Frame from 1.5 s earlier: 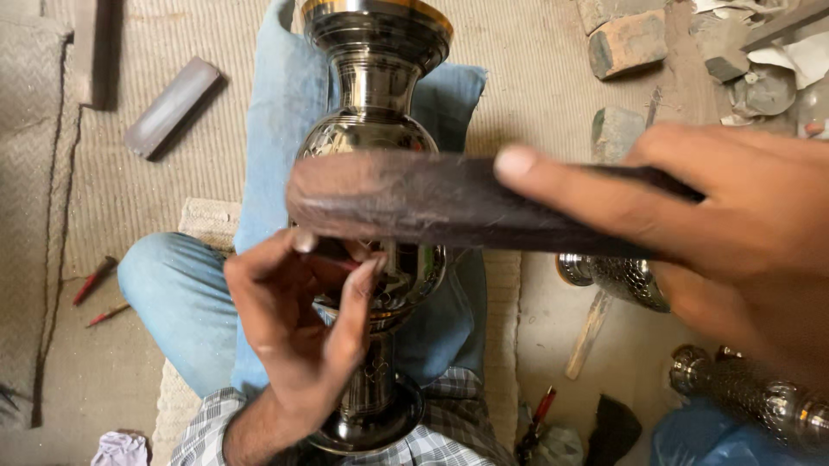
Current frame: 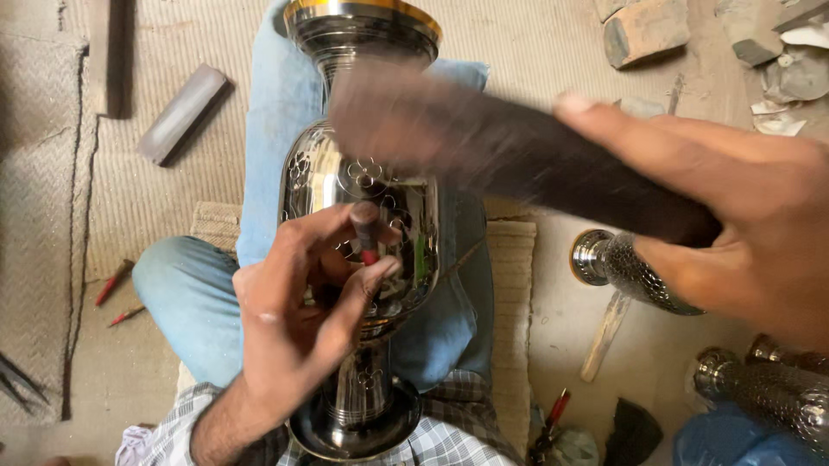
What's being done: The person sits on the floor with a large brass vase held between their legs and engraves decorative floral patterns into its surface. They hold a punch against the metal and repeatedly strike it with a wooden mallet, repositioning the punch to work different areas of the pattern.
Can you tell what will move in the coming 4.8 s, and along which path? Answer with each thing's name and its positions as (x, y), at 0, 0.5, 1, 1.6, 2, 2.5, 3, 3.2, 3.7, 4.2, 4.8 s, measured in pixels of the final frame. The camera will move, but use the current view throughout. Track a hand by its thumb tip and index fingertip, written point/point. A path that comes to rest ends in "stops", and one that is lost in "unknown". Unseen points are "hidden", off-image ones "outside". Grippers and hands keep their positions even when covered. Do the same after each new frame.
dark wooden mallet: (525, 155) (538, 242) (607, 271) (571, 256) (608, 170) (551, 198) (573, 263) (670, 275) (578, 353) (577, 353) (578, 372)
metal punch with red band: (367, 238) (424, 256) (452, 276) (382, 240) (356, 262) (402, 258) (454, 271) (466, 290) (473, 324) (475, 313) (467, 327)
left hand: (372, 266)/(356, 212) (396, 278)/(440, 218) (382, 291)/(477, 249) (384, 266)/(385, 210) (370, 277)/(333, 240) (393, 279)/(397, 234) (382, 299)/(471, 247) (404, 300)/(491, 266) (422, 327)/(488, 325) (435, 326)/(513, 319) (438, 341)/(510, 343)
right hand: (645, 231)/(575, 125) (592, 288)/(617, 202) (573, 317)/(617, 275) (563, 307)/(613, 250) (611, 261)/(624, 219) (613, 288)/(605, 192) (573, 313)/(604, 262) (566, 337)/(617, 301) (524, 353)/(593, 337) (506, 360)/(570, 346) (515, 355)/(577, 346)

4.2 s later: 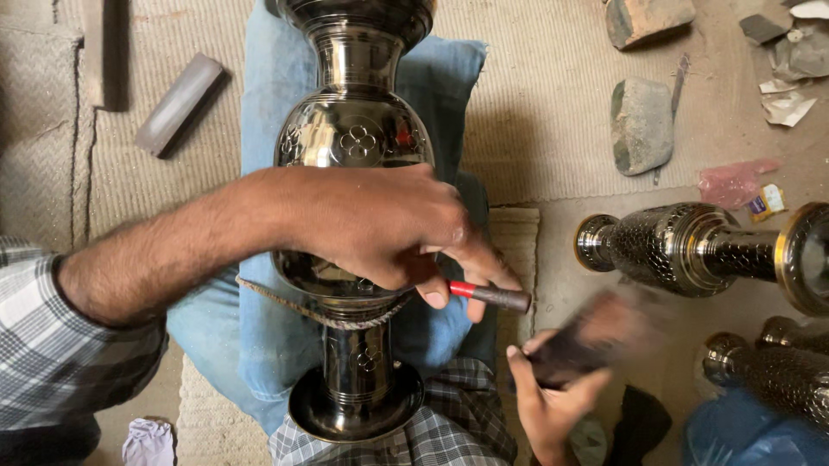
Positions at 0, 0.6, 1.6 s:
dark wooden mallet: (589, 339) (592, 358) (718, 378)
metal punch with red band: (484, 294) (476, 310) (466, 256)
left hand: (441, 309)/(524, 299) (446, 324)/(522, 325) (422, 266)/(497, 240)
right hand: (515, 348)/(583, 332) (525, 342)/(590, 331) (592, 340)/(723, 342)

